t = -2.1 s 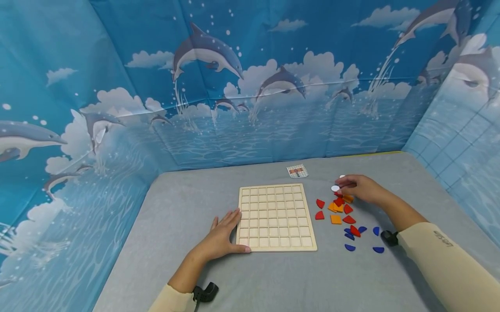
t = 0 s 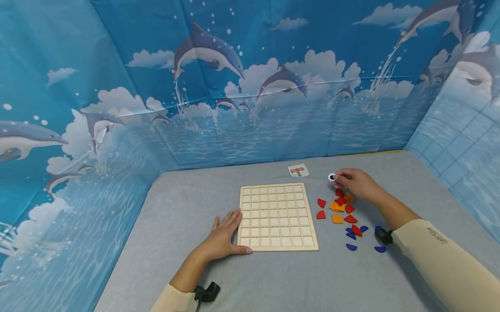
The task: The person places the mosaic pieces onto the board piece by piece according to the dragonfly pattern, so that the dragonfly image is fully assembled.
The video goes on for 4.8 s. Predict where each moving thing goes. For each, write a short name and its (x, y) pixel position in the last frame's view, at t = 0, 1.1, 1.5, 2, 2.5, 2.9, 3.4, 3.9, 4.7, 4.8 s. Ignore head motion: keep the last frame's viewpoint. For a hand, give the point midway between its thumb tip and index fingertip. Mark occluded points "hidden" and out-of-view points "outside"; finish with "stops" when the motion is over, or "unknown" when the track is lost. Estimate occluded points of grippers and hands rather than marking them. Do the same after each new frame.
white eye disc with large pupil: (332, 177) (300, 178) (284, 181) (271, 184) (267, 190) (265, 193) stops
right hand: (340, 178) (307, 177) (292, 181) (280, 184) (274, 189) (271, 193) (270, 197) (270, 196) (271, 193) (272, 190)

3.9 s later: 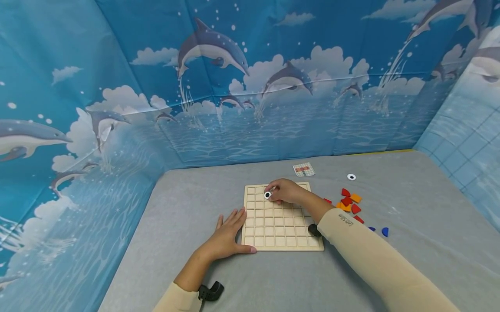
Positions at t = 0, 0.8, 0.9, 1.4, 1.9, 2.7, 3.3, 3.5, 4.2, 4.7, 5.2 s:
right hand: (274, 195) (275, 193) (275, 190) (287, 174) (309, 170) (332, 167) (347, 167) (350, 168) (358, 175) stops

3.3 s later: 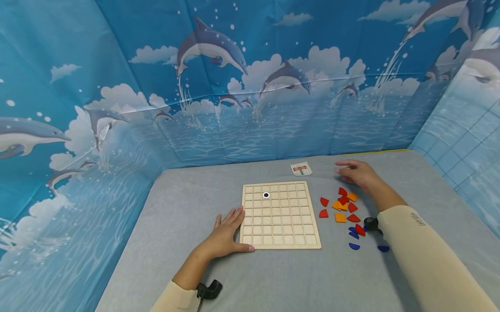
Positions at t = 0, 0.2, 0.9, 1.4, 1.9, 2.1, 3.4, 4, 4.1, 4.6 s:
white eye disc with small pupil: hidden hidden (348, 176) (348, 176) (349, 176) (349, 176) (312, 178) (295, 182) (291, 183) (283, 188)
right hand: (344, 167) (347, 167) (355, 174) (354, 176) (354, 177) (355, 177) (318, 178) (302, 183) (299, 184) (290, 189)

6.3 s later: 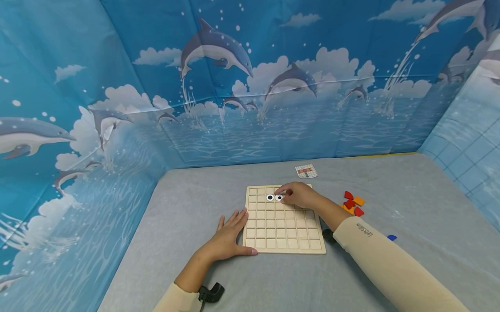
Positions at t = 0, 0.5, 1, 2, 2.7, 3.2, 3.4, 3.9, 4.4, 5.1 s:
red quarter-circle piece: (348, 204) (348, 204) (348, 204) (348, 204) (348, 204) (349, 204) (349, 205) (349, 204) (348, 203) (328, 202)
right hand: (285, 198) (290, 191) (309, 176) (344, 184) (353, 197) (354, 205) (354, 206) (357, 208) (355, 205) (332, 202)

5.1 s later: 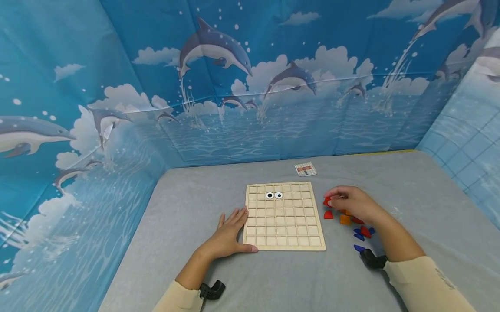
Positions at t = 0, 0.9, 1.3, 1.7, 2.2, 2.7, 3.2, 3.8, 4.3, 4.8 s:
red quarter-circle piece: (328, 199) (292, 200) (284, 200) (281, 202) stops
right hand: (333, 199) (300, 198) (292, 197) (289, 199) (286, 200) (285, 202) (285, 202) (285, 202) (291, 191) (312, 180)

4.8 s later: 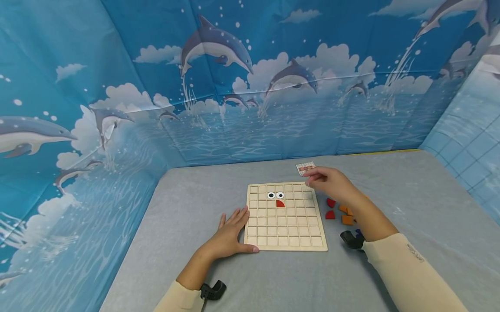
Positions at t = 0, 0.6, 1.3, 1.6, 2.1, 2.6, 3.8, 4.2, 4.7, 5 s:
red quarter-circle piece: (330, 203) (330, 203) (330, 203) (331, 203) (331, 203) (333, 201) (302, 204) (288, 202) (276, 203) (273, 203)
right hand: (313, 179) (333, 183) (337, 197) (337, 201) (336, 204) (337, 202) (309, 201) (296, 200) (286, 200) (283, 200)

